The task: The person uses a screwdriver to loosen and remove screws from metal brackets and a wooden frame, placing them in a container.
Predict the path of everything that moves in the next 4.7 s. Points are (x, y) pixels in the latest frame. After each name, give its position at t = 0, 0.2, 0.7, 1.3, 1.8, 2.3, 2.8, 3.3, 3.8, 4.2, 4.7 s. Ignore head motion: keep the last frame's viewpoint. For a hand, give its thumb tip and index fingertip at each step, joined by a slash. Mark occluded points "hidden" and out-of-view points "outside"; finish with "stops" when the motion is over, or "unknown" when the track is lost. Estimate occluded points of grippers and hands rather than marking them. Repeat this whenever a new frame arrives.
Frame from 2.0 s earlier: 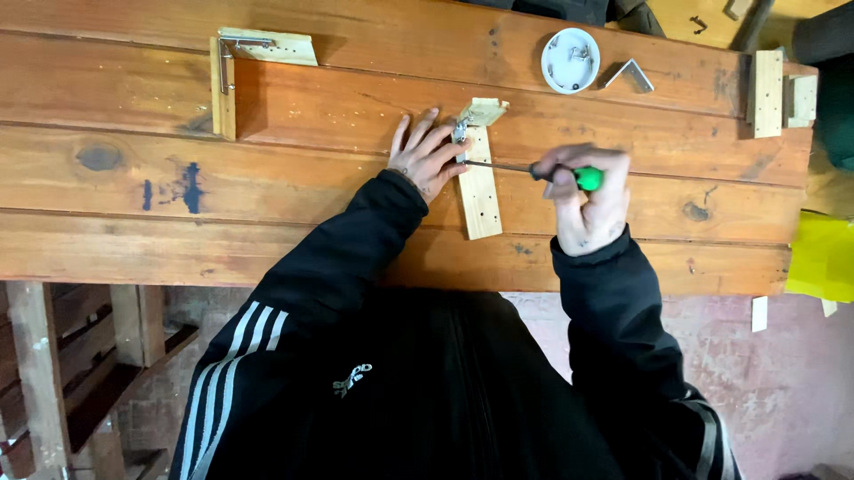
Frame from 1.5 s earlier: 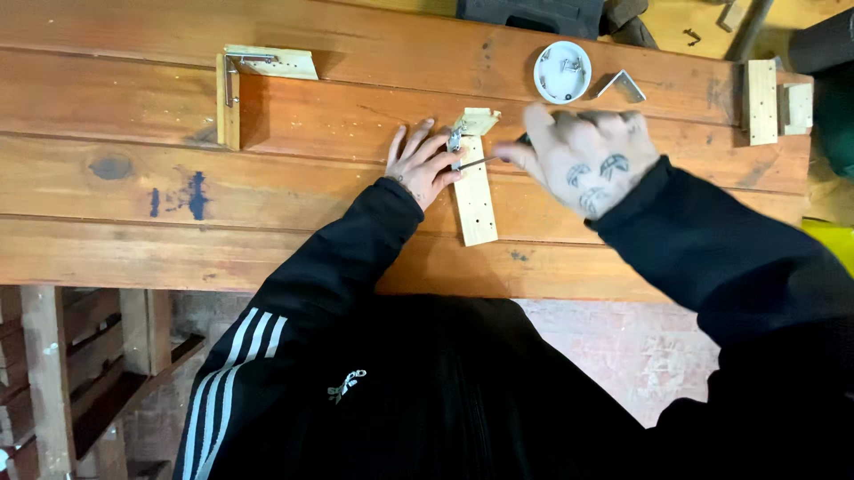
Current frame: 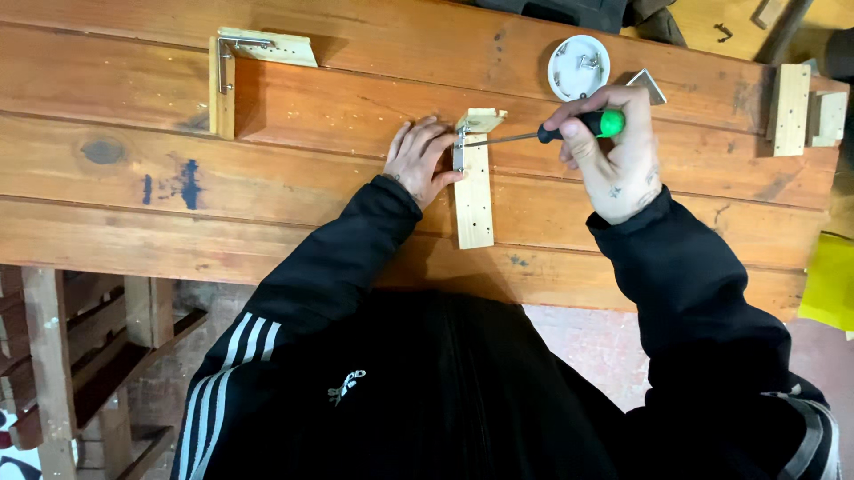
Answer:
green and black screwdriver: (547, 133) (536, 134) (537, 139) (534, 147) (548, 143) (529, 132) (529, 151) (553, 155) (588, 187) (600, 212) (600, 212)
long drilled wooden plank: (472, 193) (472, 194) (471, 195) (472, 205) (475, 206) (471, 205) (474, 206) (482, 206) (483, 198) (490, 197) (472, 216)
right hand: (572, 122)/(590, 114) (562, 125)/(576, 117) (559, 124)/(572, 115) (551, 131)/(588, 106) (563, 106)/(603, 95) (551, 108)/(585, 87) (556, 125)/(567, 117) (566, 167)/(558, 143) (608, 195)/(597, 179) (510, 172)/(518, 170) (463, 149)/(470, 144)

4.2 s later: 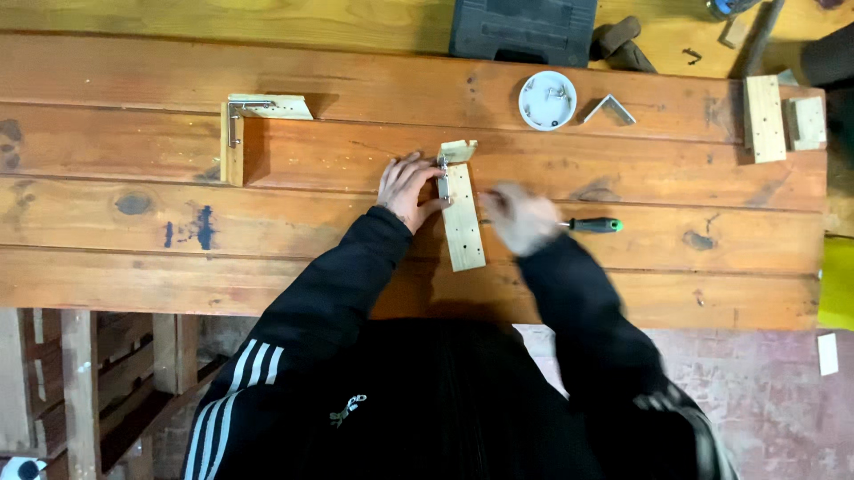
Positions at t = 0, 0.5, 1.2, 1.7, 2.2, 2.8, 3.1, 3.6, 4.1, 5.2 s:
green and black screwdriver: (571, 224) (571, 224) (571, 224) (571, 224) (571, 224) (571, 224) (571, 224) (571, 224) (571, 224) (555, 207)
long drilled wooden plank: (460, 219) (457, 235) (462, 225) (459, 220) (457, 215) (384, 174) (375, 159) stops
short drilled wooden block: (458, 152) (463, 155) (467, 156) (475, 152) (522, 154) (470, 175) (454, 174) stops
metal L-bracket: (443, 176) (447, 176) (448, 174) (453, 160) (533, 135) (493, 164) (476, 175) (470, 171) (471, 162) (470, 170)
left hand: (451, 204)/(441, 171) (449, 209)/(441, 171) (448, 208)/(445, 178) (437, 188)/(445, 177) (476, 235)/(478, 224) (414, 198)/(414, 183) (458, 184)/(453, 170) (456, 181)/(458, 170) (463, 182)/(467, 161) (464, 190)/(469, 163)
right hand: (489, 197)/(496, 196) (446, 181)/(452, 176) (493, 191)/(490, 188) (469, 124)/(479, 97) (532, 142)/(536, 125) (479, 173)/(489, 162) (470, 177)/(478, 171) (459, 175)/(472, 166) (468, 175)/(478, 173) (586, 211)/(611, 200)

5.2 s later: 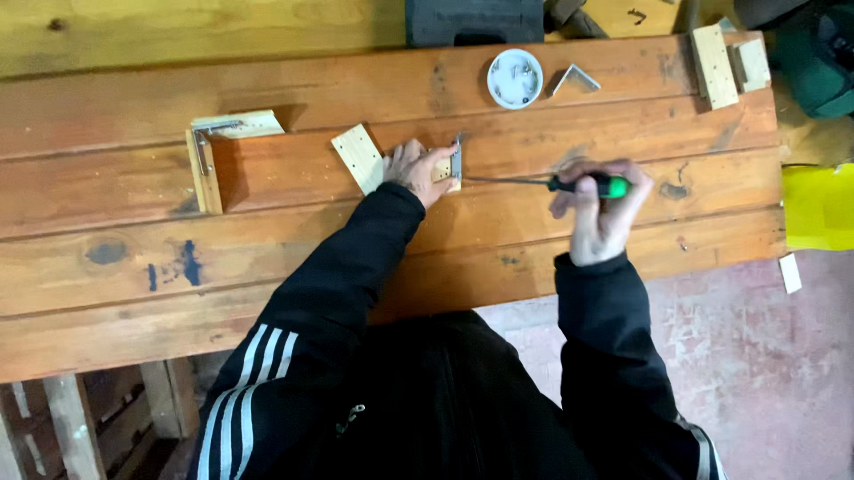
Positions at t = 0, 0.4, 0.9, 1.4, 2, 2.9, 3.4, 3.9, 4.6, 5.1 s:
green and black screwdriver: (554, 183) (532, 171) (527, 165) (516, 165) (469, 160) (502, 146) (497, 141) (483, 125) (562, 169) (560, 170)
right hand: (589, 181)/(611, 167) (555, 165)/(568, 158) (543, 150)/(555, 146) (534, 144)/(544, 138) (444, 142)/(496, 105) (525, 114)/(541, 98) (519, 114)/(530, 103) (507, 112)/(504, 90) (574, 173)/(572, 157) (453, 154)/(464, 146)

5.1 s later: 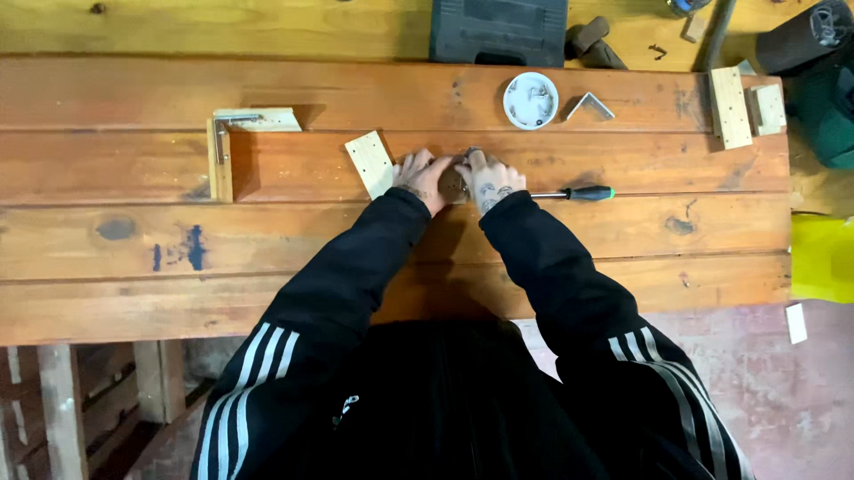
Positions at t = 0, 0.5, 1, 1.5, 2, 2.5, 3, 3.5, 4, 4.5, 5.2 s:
short drilled wooden block: (452, 184) (451, 184) (450, 185) (452, 179) (452, 179) (452, 184) (455, 187) (457, 194) (473, 188) (466, 188) (360, 172)
metal L-bracket: (468, 159) (468, 172) (470, 168) (470, 164) (472, 167) (474, 170) (472, 176) (471, 181) (586, 142) (567, 111) (586, 114)
left hand: (449, 192)/(454, 168) (444, 196)/(455, 166) (446, 195)/(457, 169) (465, 189)/(450, 173) (471, 198)/(448, 175) (452, 195)/(463, 173) (462, 199)/(464, 170) (450, 201)/(464, 170) (460, 200)/(464, 162) (455, 195)/(456, 143) (366, 289)/(368, 292)
right hand: (463, 169)/(475, 162) (468, 178)/(467, 174) (471, 174)/(471, 167) (461, 186)/(472, 186) (470, 190)/(474, 192) (470, 196)/(466, 193) (545, 119)/(549, 113) (471, 171)/(471, 155) (584, 139)/(612, 123) (578, 108)/(581, 82) (395, 183)/(397, 170)

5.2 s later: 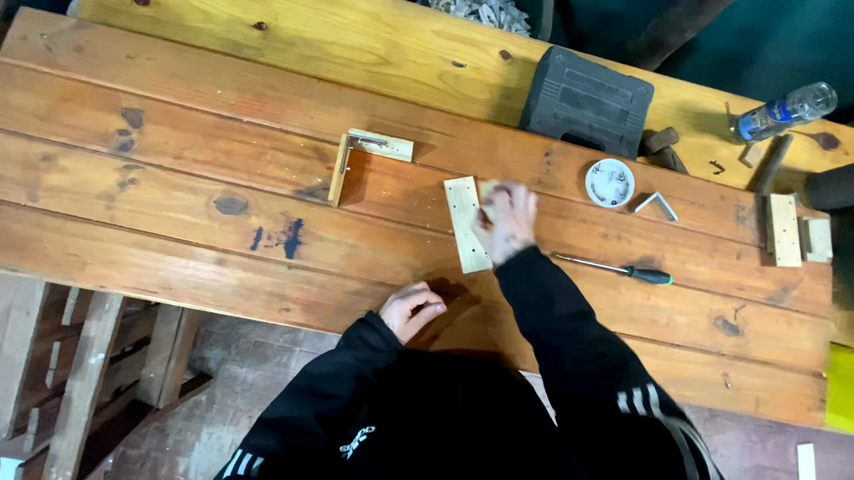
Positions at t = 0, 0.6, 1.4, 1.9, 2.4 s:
long drilled wooden plank: (467, 224) (470, 205) (771, 314) (763, 249) (756, 255)
short drilled wooden block: (491, 197) (495, 193) (816, 304) (773, 221) (762, 217)
left hand: (445, 305)/(444, 308) (490, 329)/(488, 334) (613, 324)/(611, 331) (579, 297)/(572, 295) (431, 272)/(437, 267)
right hand: (481, 219)/(489, 207) (445, 213)/(452, 198) (707, 312)/(724, 310) (701, 228)/(735, 217) (558, 252)/(555, 253)

